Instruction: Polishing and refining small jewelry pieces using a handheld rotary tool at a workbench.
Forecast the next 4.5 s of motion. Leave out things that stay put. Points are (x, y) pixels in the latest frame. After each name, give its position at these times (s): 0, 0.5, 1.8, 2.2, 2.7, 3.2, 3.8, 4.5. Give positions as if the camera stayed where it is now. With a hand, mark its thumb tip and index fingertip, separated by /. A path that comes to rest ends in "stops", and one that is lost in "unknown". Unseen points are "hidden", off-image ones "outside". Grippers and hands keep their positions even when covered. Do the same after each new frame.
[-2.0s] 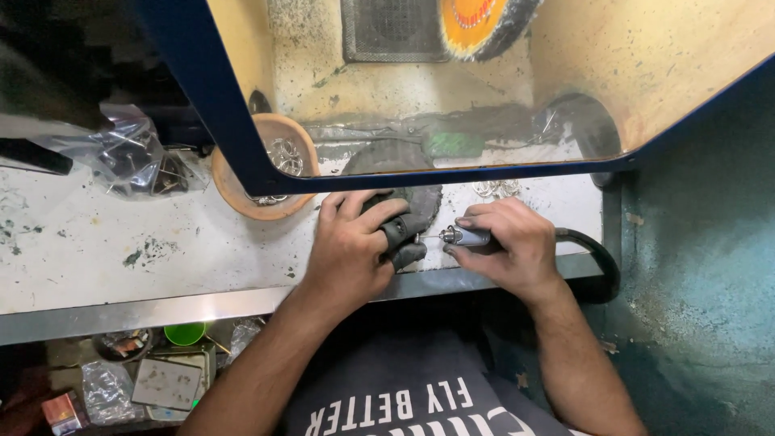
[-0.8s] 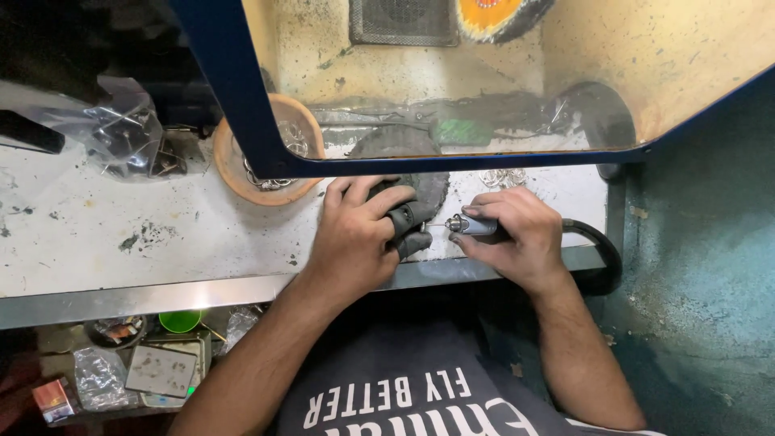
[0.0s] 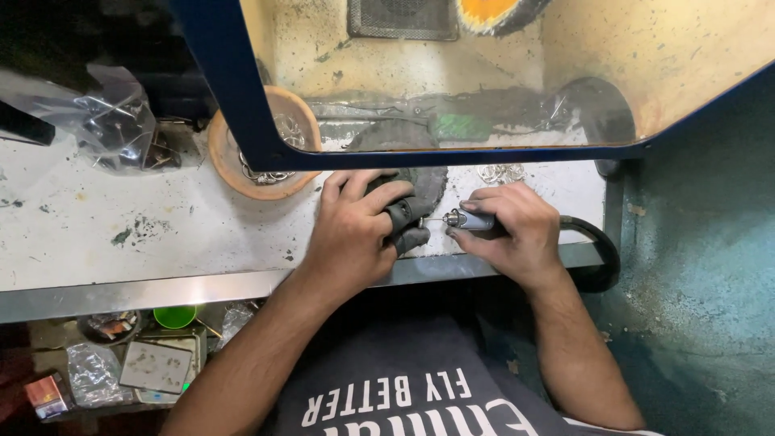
grey handheld rotary tool: (475, 220) (473, 223) (522, 214) (529, 216) (596, 211) (571, 201) (570, 183) (596, 203)
small silver ring: (420, 223) (420, 224) hidden (325, 207) hidden hidden hidden hidden
left hand: (423, 235)/(408, 219) (410, 232)/(402, 222) (398, 233)/(398, 221) (339, 219)/(310, 206) (307, 224)/(274, 185) (423, 261)/(426, 231) (418, 251)/(419, 227) (414, 254)/(414, 224)
right hand: (449, 225)/(465, 208) (449, 228)/(464, 210) (493, 213)/(528, 202) (503, 211)/(533, 203) (578, 202)/(610, 199) (545, 204)/(574, 178) (545, 183)/(566, 165) (573, 203)/(594, 204)

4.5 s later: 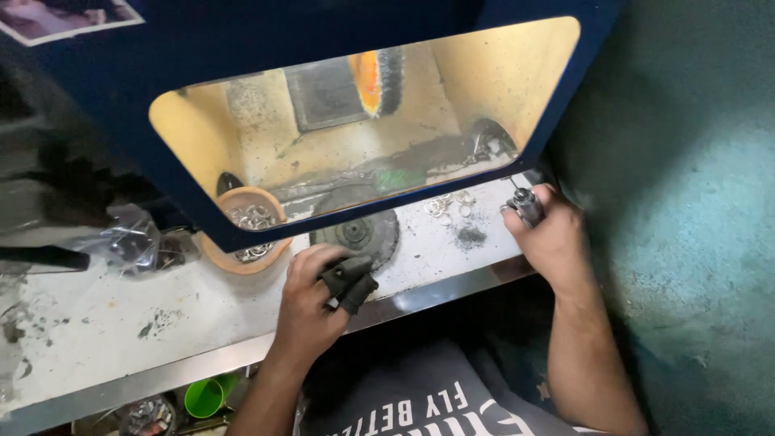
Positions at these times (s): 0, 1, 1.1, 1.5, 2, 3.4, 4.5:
grey handheld rotary tool: (528, 207) (398, 221) (396, 220) (407, 224) (438, 226) (424, 250) (424, 250)
left hand: (372, 284)/(365, 260) (376, 290)/(364, 268) (377, 287)/(362, 264) (359, 280)/(363, 264) (383, 270)/(372, 254) (385, 268)/(366, 257) (357, 274)/(364, 265)
right hand: (509, 212)/(528, 208) (388, 243)/(400, 214) (383, 251)/(399, 214) (385, 258)/(407, 215) (417, 233)/(433, 206) (405, 257)/(413, 239) (404, 260)/(413, 240)

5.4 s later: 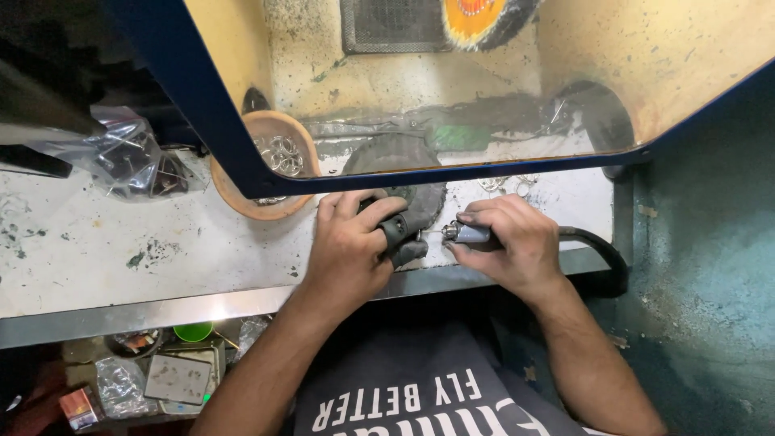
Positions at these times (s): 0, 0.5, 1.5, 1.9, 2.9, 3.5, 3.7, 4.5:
left hand: (389, 244)/(401, 235) (389, 244)/(401, 234) (400, 245)/(401, 237) (418, 244)/(405, 232) (412, 244)/(401, 234) (386, 246)/(399, 236) (404, 242)/(402, 233) (397, 243)/(399, 235)

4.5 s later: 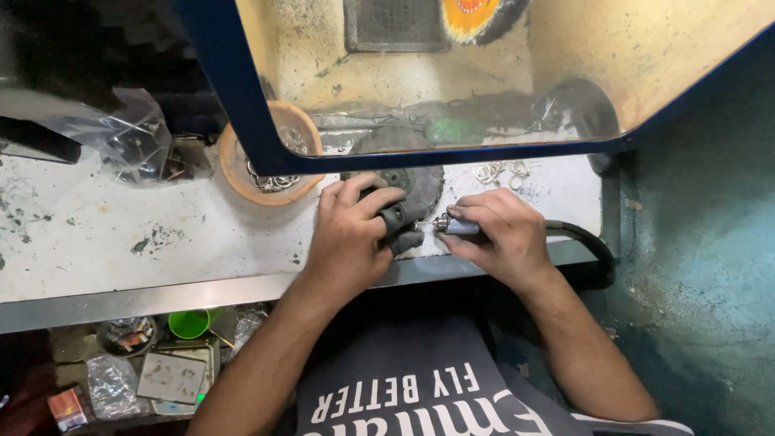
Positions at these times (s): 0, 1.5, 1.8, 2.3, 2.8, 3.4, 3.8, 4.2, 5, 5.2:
grey handheld rotary tool: (463, 225) (525, 233) (540, 238) (566, 211) (557, 194) (546, 199) (449, 207) (437, 188) (507, 207) (520, 221)
small silver ring: hidden hidden hidden hidden hidden hidden (425, 217) (413, 210) stops
left hand: (396, 233)/(398, 224) (323, 231)/(283, 186) (388, 272)/(377, 214) (366, 265)/(389, 243) (363, 269)/(389, 245) (366, 264)/(390, 242) (358, 258)/(383, 258) (379, 271)/(397, 257) (371, 264)/(393, 245) (373, 265)/(401, 240)
right hand: (441, 231)/(453, 213) (496, 225)/(526, 217) (517, 235)/(545, 220) (544, 211)/(563, 188) (532, 198)/(550, 169) (526, 205)/(541, 183) (438, 221)/(439, 197) (424, 212)/(429, 164) (480, 210)/(489, 177) (493, 221)/(502, 193)

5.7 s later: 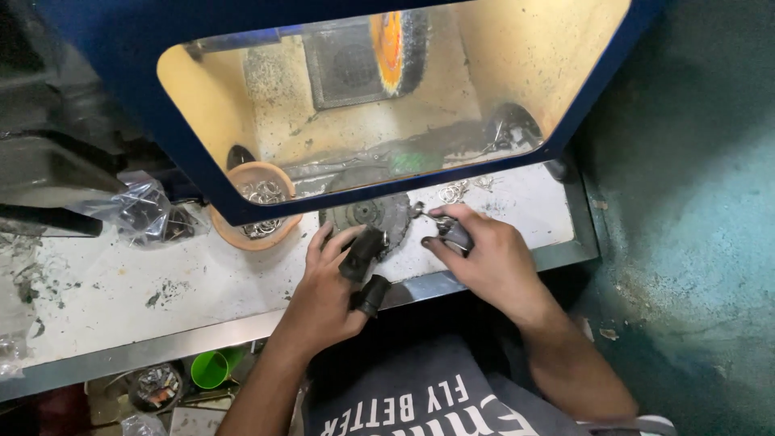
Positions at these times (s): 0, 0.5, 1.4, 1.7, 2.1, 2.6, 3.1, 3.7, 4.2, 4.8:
grey handheld rotary tool: (455, 234) (416, 214) (439, 220) (448, 196) (451, 191) (472, 211) (452, 238) (439, 238) stops
left hand: (372, 284)/(379, 246) (374, 279)/(367, 244) (386, 257)/(378, 242) (399, 255)/(379, 241) stops
right hand: (432, 243)/(433, 211) (395, 246)/(399, 196) (421, 226)/(430, 202) (434, 202)/(459, 188) (436, 195)/(461, 187) (455, 219)/(470, 193) (428, 247)/(446, 227) (419, 247)/(432, 228) stops

